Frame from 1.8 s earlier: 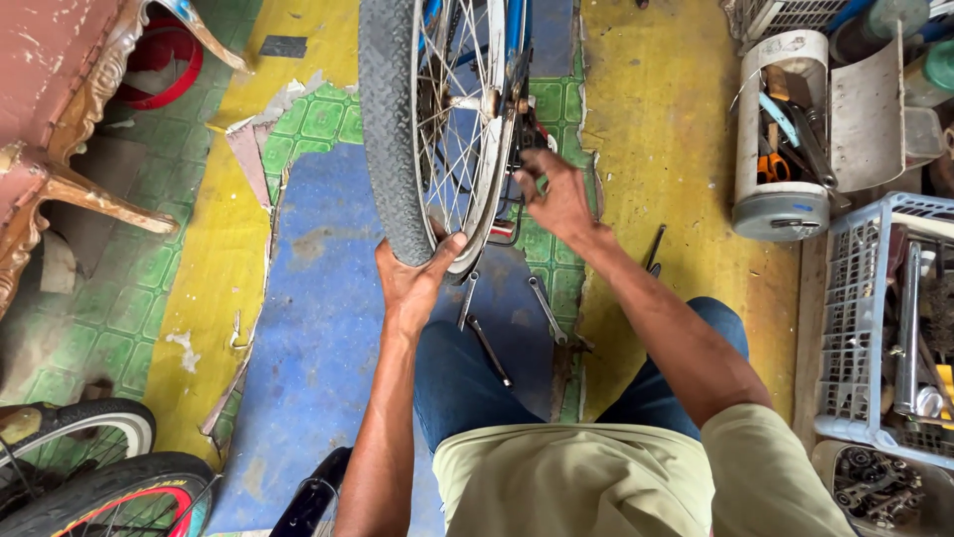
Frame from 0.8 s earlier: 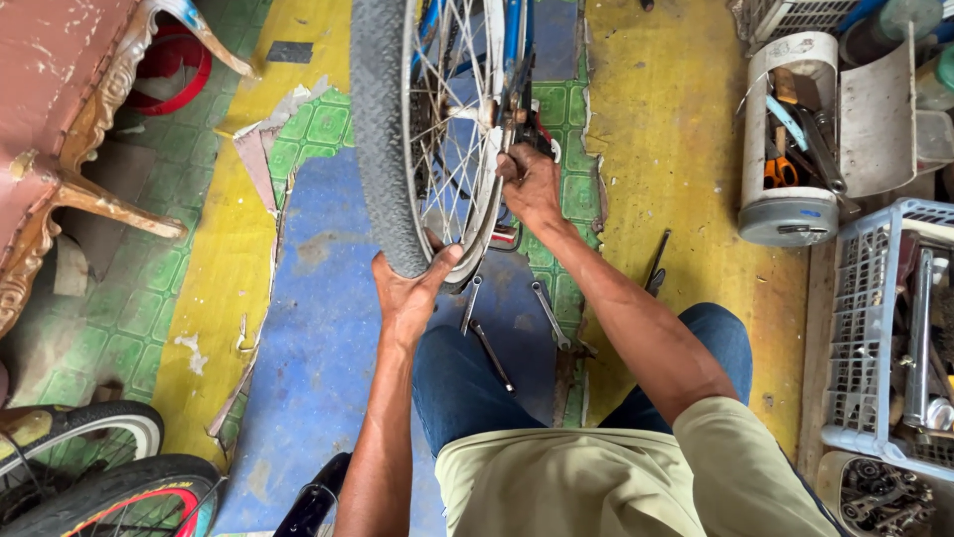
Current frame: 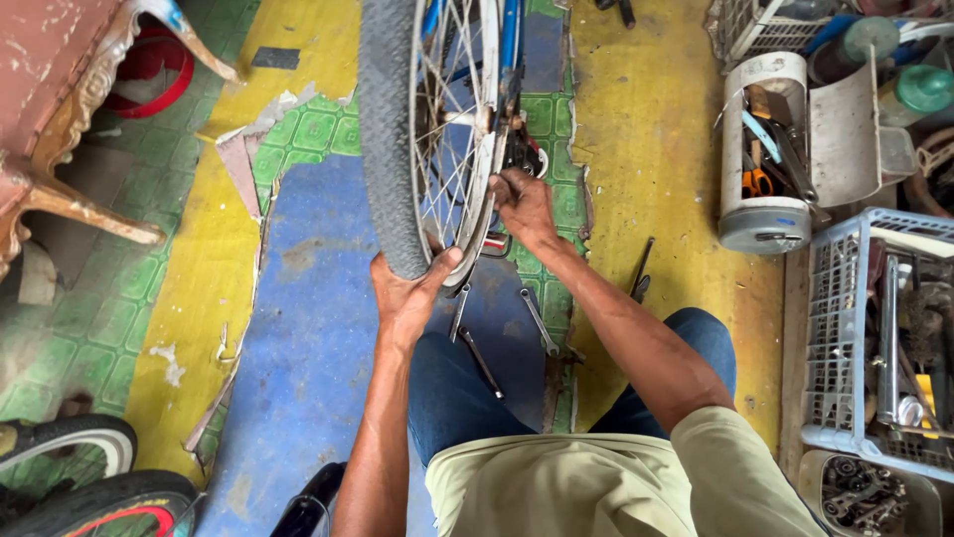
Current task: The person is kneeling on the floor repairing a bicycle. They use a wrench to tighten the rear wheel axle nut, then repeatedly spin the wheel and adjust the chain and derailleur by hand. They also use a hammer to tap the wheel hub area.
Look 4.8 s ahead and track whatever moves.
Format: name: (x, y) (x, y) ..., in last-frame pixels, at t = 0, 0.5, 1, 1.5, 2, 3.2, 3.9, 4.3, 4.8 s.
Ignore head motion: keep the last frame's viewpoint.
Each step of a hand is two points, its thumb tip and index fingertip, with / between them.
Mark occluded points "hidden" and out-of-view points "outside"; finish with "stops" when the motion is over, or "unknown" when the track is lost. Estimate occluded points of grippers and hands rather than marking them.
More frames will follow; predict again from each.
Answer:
blue bicycle with grey tire: (459, 118) (450, 118) (454, 118) (452, 119) (455, 117) (478, 90) (492, 83) stops
left hand: (456, 250)/(440, 251) (447, 255)/(429, 251) (446, 256)/(431, 252) (448, 254)/(432, 250) (456, 250)/(439, 251) (432, 253)/(456, 240) (441, 250)/(462, 242) (443, 249)/(465, 240) (437, 240)/(459, 236)
right hand: (493, 181)/(491, 191) (488, 185)/(491, 189) (492, 188)/(489, 192) (491, 190)/(486, 192) (489, 184)/(489, 192) (526, 193)/(515, 189) (528, 190)/(527, 183) (538, 182)/(543, 191) (539, 182)/(539, 183)

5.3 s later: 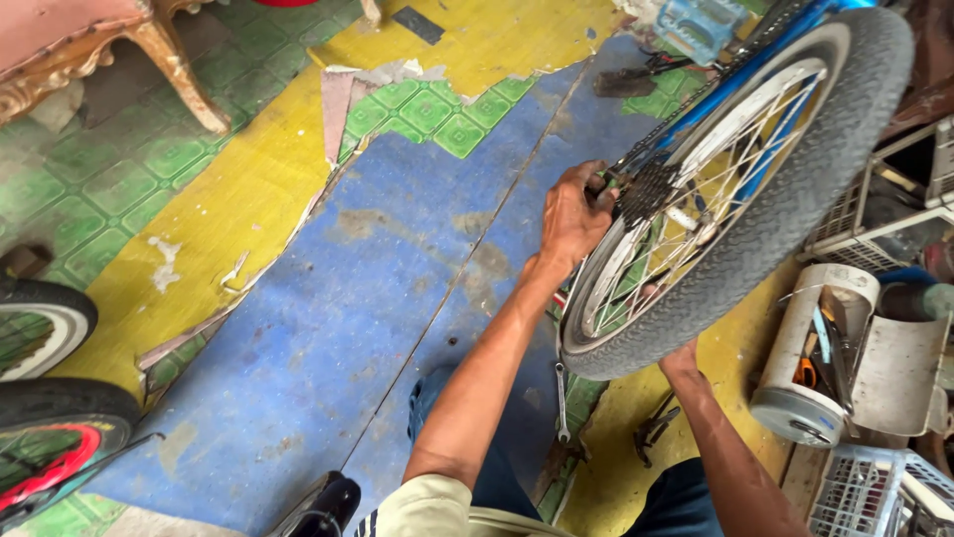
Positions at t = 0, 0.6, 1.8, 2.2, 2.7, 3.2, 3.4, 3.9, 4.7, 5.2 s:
blue bicycle with grey tire: (707, 186) (703, 191) (687, 195) (717, 192) (696, 186) (676, 201) (645, 203) (647, 206) (616, 198) (611, 199)
left hand: (610, 190)/(601, 160) (609, 190)/(607, 166) (604, 181)/(604, 168) (630, 202)/(636, 202) (664, 345)/(638, 301) (639, 362)/(613, 307) (527, 299)/(539, 307) (517, 306)/(559, 315) (522, 317)/(531, 313) (515, 321)/(525, 316)
right hand: (648, 299)/(646, 299) (648, 298)/(641, 308) (635, 304)/(632, 299) (750, 254)/(736, 244) (761, 130)/(742, 139) (763, 131)/(749, 126) (759, 133)/(742, 148) (756, 171)/(735, 182) (628, 321)/(620, 312) (613, 330)/(603, 325)

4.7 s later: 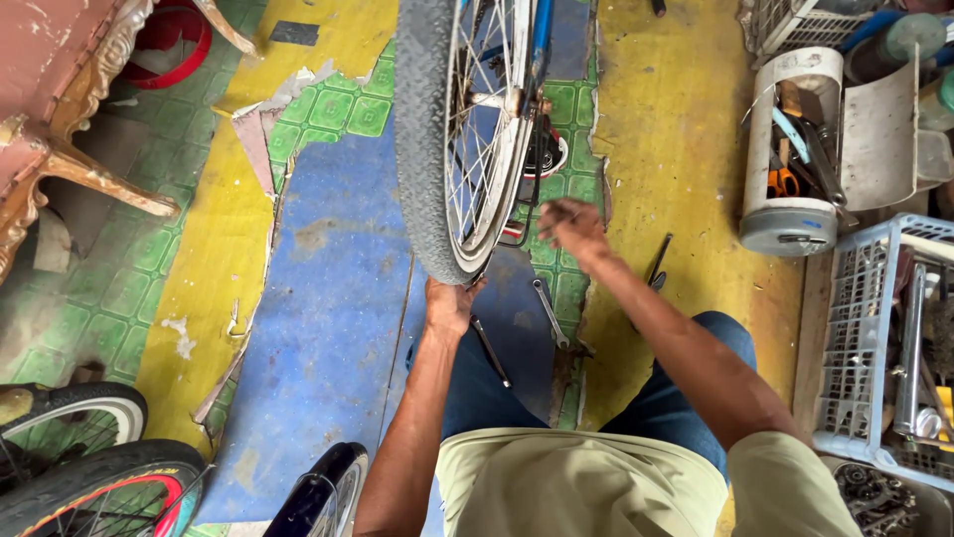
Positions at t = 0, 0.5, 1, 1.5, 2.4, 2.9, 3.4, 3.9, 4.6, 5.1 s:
blue bicycle with grey tire: (480, 101) (479, 104) (472, 105) (481, 103) (533, 61) (544, 54) (526, 60) (531, 86) (490, 103) (492, 103)
left hand: (448, 251)/(459, 245) (445, 258)/(457, 249) (432, 257)/(444, 247) (427, 233)/(443, 220) (475, 165)/(476, 153) (463, 176)/(448, 159) (452, 158)/(431, 139) (435, 127)/(420, 115) (471, 117)/(411, 70) (458, 125)/(409, 76)
right hand: (544, 211)/(539, 206) (539, 226)/(534, 225) (550, 206)/(544, 200) (526, 163)/(526, 151) (558, 151)/(560, 146) (569, 145)/(578, 156) (564, 160)/(556, 148) (567, 167)/(564, 163) (628, 189)/(620, 195) (590, 191)/(585, 197)

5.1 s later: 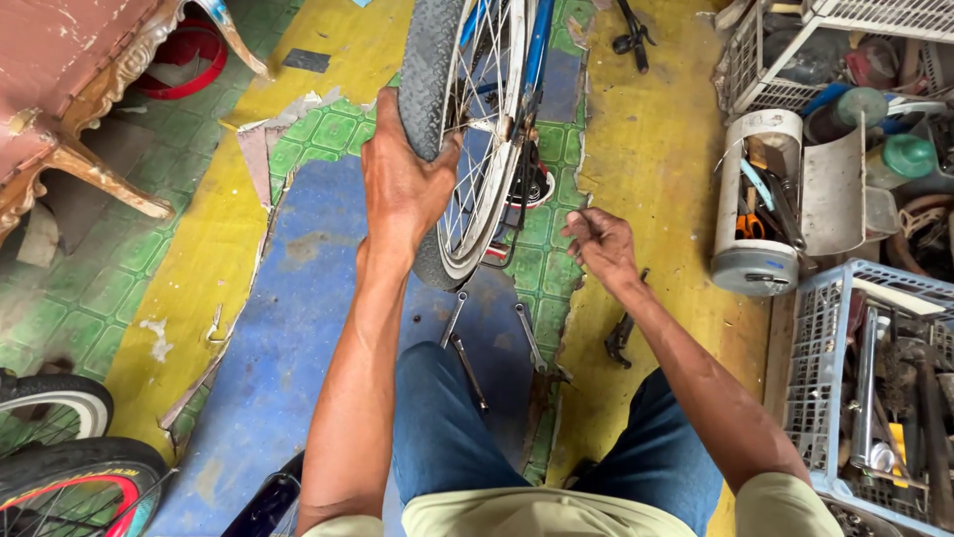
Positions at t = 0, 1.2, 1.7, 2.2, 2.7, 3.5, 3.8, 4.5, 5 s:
left hand: (451, 141)/(410, 95) (462, 165)/(387, 126) (448, 198)/(410, 192) (440, 190)/(404, 183) (446, 177)/(408, 166) (468, 198)/(397, 166) (454, 232)/(424, 232) (451, 230)/(422, 237) (449, 227)/(423, 229)
right hand: (571, 217)/(565, 223) (554, 87)/(562, 77) (541, 3)/(533, 8) (536, 12)/(524, 35) (538, 13)/(527, 49) (539, 13)/(524, 45) (540, 9)/(524, 46) (535, 37)/(527, 49) (533, 15)/(530, 51)

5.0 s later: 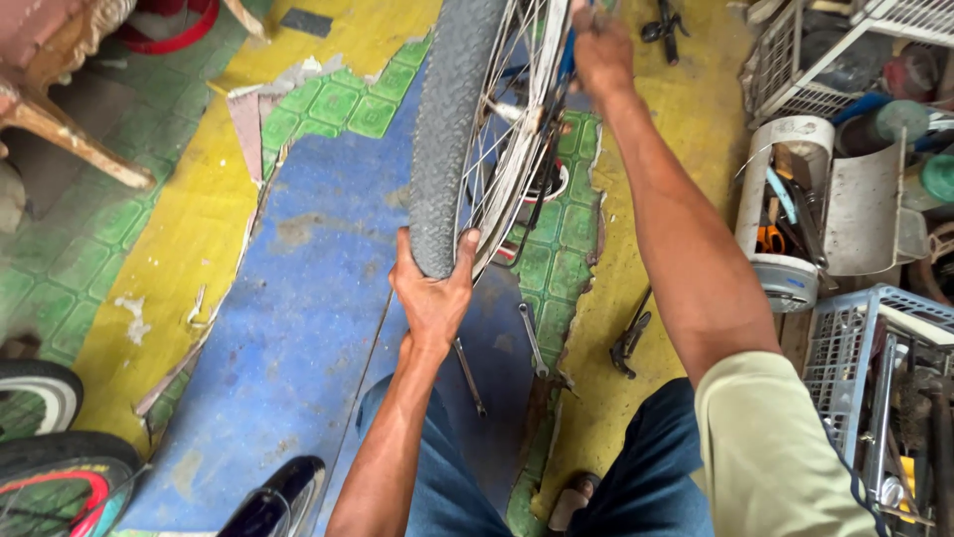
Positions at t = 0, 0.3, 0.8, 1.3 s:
blue bicycle with grey tire: (502, 110) (510, 109) (528, 64) outside
left hand: (470, 232)/(440, 232) (480, 202)/(440, 193) (486, 227)/(450, 237) (487, 168)/(396, 149)
right hand: outside/(567, 33) (594, 54)/(575, 83) (610, 85)/(589, 125) (662, 80)/(636, 131)

